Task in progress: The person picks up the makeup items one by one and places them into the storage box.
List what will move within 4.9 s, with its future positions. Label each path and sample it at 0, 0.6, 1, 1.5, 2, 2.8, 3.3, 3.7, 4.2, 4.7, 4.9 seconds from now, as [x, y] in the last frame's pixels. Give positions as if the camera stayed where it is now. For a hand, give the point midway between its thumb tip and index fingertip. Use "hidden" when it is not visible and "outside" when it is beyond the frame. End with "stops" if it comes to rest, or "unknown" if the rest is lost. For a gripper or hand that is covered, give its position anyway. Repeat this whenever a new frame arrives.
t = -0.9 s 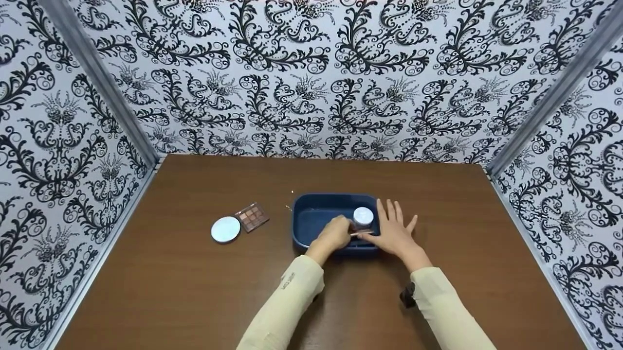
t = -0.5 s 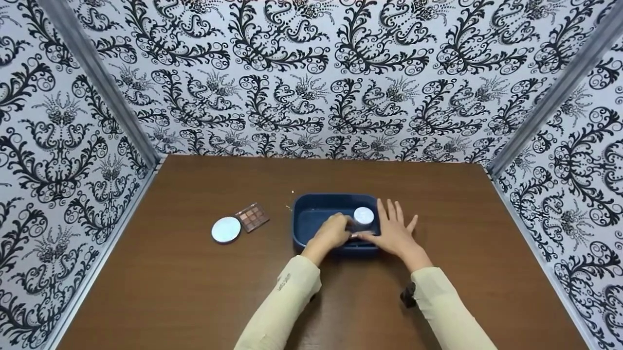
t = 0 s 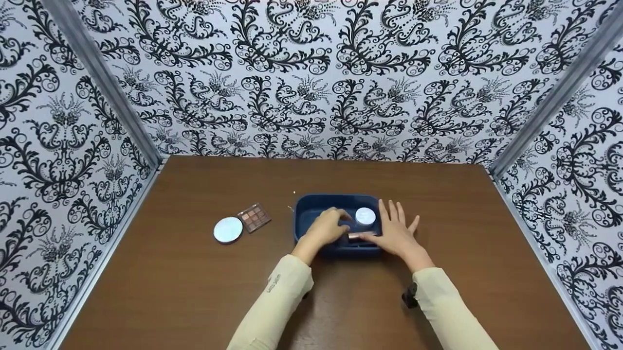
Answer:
round white compact: [228, 229] [228, 229] [228, 229] [228, 229] [228, 229] [228, 229] [234, 228] [233, 229] [236, 223] [259, 209] [274, 206]
left hand: [352, 227] [336, 214] [311, 211] [279, 215] [256, 221] [240, 228] [237, 230] [236, 231] [239, 224] [263, 210] [279, 207]

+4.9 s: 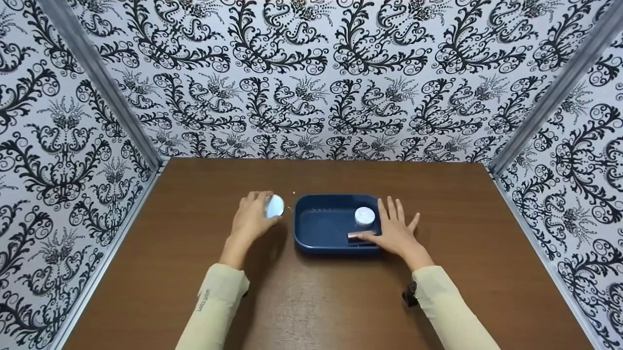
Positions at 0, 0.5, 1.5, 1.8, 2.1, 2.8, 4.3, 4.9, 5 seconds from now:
round white compact: [273, 206] [310, 207] [339, 225] [343, 224] [346, 221] [341, 220] stops
left hand: [278, 208] [315, 211] [341, 229] [341, 224] [344, 224] [338, 211] [262, 217] stops

